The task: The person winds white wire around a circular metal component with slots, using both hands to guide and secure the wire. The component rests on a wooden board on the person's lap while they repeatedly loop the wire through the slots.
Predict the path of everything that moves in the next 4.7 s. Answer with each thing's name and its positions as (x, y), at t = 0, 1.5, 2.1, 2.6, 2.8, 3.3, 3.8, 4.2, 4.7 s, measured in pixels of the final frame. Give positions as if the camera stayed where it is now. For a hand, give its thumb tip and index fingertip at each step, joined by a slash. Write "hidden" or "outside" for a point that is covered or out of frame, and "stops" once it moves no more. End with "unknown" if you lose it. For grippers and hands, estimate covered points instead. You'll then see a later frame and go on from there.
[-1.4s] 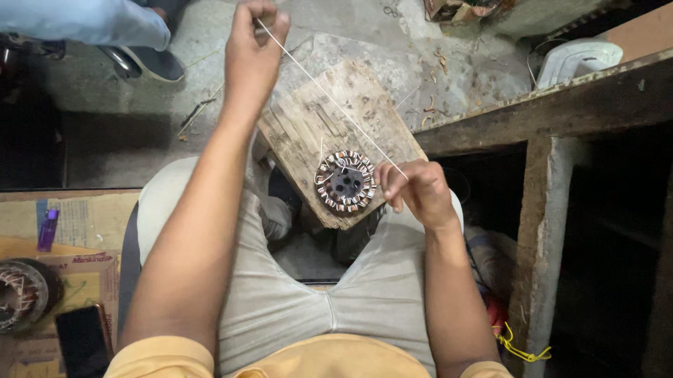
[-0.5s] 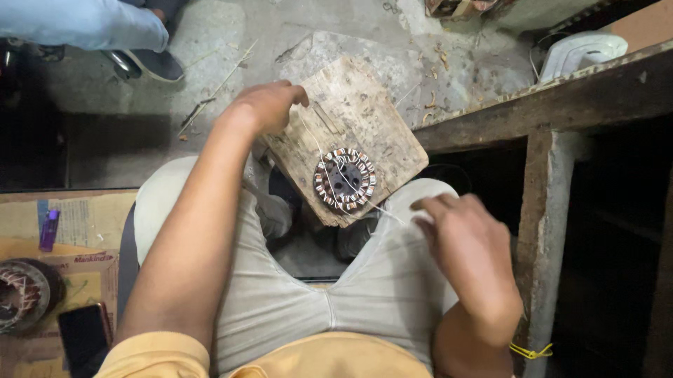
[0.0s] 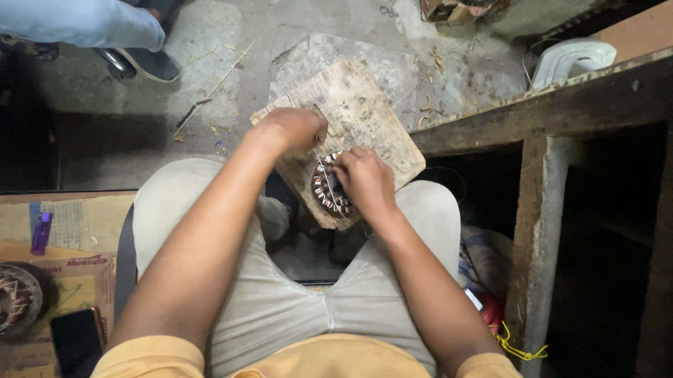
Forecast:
white binding wire: (327, 178) (326, 177) (330, 180) (344, 160) (353, 136) (345, 127) (328, 118) (314, 203) (304, 206)
left hand: (312, 143)/(317, 139) (313, 152)/(321, 149) (319, 180)/(332, 163) (338, 149)/(339, 141) (356, 137)/(355, 126) (307, 60)/(288, 69) (298, 26)/(289, 23) (290, 83)/(288, 84) (292, 118)/(312, 102)
right hand: (338, 169)/(342, 164) (335, 166)/(338, 160) (356, 147)/(357, 156) (332, 167)/(348, 151) (345, 151)/(346, 156) (457, 156)/(394, 179) (440, 255)/(385, 244) (400, 348)/(390, 315) (354, 171)/(360, 162)

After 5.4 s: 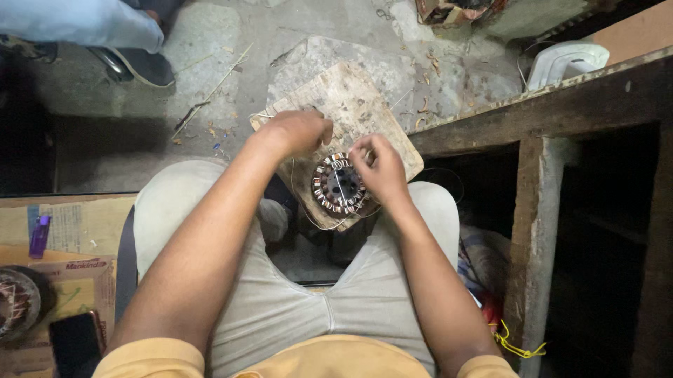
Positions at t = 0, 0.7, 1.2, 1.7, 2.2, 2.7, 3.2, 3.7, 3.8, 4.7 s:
white binding wire: (312, 218) (311, 217) (312, 218) (313, 218) (334, 171) (362, 160) (336, 195) (313, 174) stops
left hand: (311, 144)/(323, 140) (313, 156)/(325, 149) (317, 155)/(325, 148) (314, 157)/(325, 148) (338, 154)/(332, 145) (334, 88)/(338, 93) (317, 54)/(314, 60) (301, 124)/(317, 122) (302, 125)/(321, 119) (310, 137)/(324, 131)
right hand: (348, 153)/(354, 150) (335, 167)/(348, 153) (329, 181)/(334, 163) (327, 171)/(339, 175) (455, 194)/(369, 166) (448, 293)/(366, 253) outside (395, 199)/(406, 185) (368, 172)/(376, 164) (337, 168)/(345, 156)

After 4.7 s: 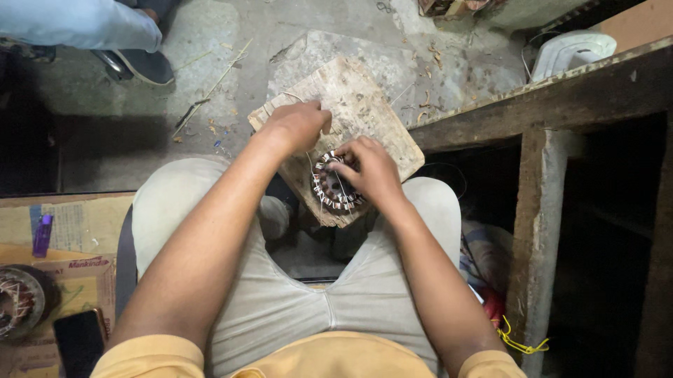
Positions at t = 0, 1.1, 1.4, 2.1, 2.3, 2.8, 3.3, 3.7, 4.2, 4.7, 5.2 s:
white binding wire: (314, 176) (337, 176) (330, 120) (333, 120) (331, 104) (329, 113) (327, 166) (323, 225) (313, 170) stops
left hand: (310, 135)/(323, 129) (350, 150)/(340, 136) (329, 80)/(321, 72) (320, 51)/(292, 27) (310, 29)/outside (287, 32)/(266, 17) (266, 0)/outside (309, 154)/(328, 144) (305, 123)/(316, 118) (310, 148)/(321, 142) (318, 154)/(325, 147)
right hand: (336, 166)/(344, 154) (352, 144)/(346, 150) (369, 134)/(337, 146) (421, 199)/(358, 203) (431, 196)/(353, 179) (455, 258)/(373, 233) (508, 360)/(440, 353) (396, 265)/(402, 246) (340, 161)/(341, 155) (351, 147)/(350, 144) (340, 161)/(343, 157)

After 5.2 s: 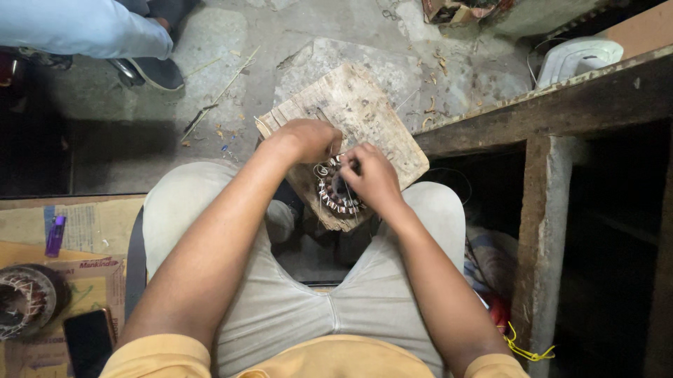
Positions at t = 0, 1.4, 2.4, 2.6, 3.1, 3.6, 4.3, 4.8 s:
white binding wire: (323, 171) (348, 141) (345, 113) (343, 100) (278, 102) (262, 111) (348, 246) (325, 180)
left hand: (324, 158)/(331, 151) (343, 133)/(342, 118) (341, 54)/(320, 27) (327, 42)/(290, 2) (246, 9)/outside unknown
right hand: (345, 165)/(348, 161) (361, 138)/(343, 143) (406, 167)/(371, 186) (398, 177)/(391, 205) (361, 181)/(360, 214) (373, 250)/(363, 258) (398, 224)/(393, 217) (349, 167)/(355, 164)

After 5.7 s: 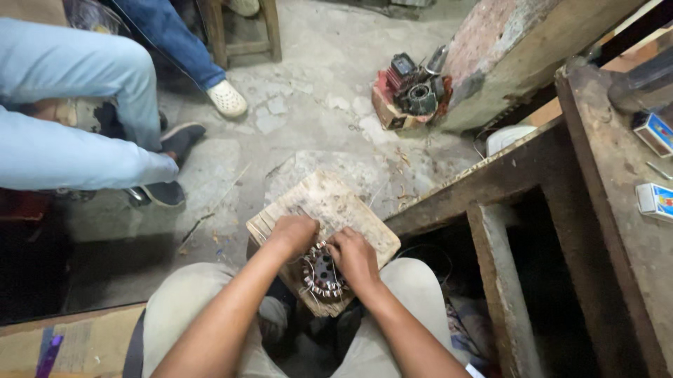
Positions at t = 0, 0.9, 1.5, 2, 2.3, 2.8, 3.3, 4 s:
white binding wire: (313, 268) (319, 250) (317, 250) (317, 251) (338, 225) (320, 168) (316, 176) (245, 194)
left hand: (312, 236)/(310, 236) (319, 216)/(320, 213) (324, 230)/(327, 218) (330, 237)/(332, 224) (335, 217)/(329, 213) (308, 135)/(294, 117) (277, 126)/(233, 106) (181, 88)/(201, 66)
right hand: (330, 248)/(333, 243) (336, 227)/(342, 226) (334, 234)/(341, 228) (334, 223)/(333, 238) (356, 218)/(330, 213) (401, 229)/(354, 242) (409, 226)/(369, 225) (322, 243)/(325, 244)

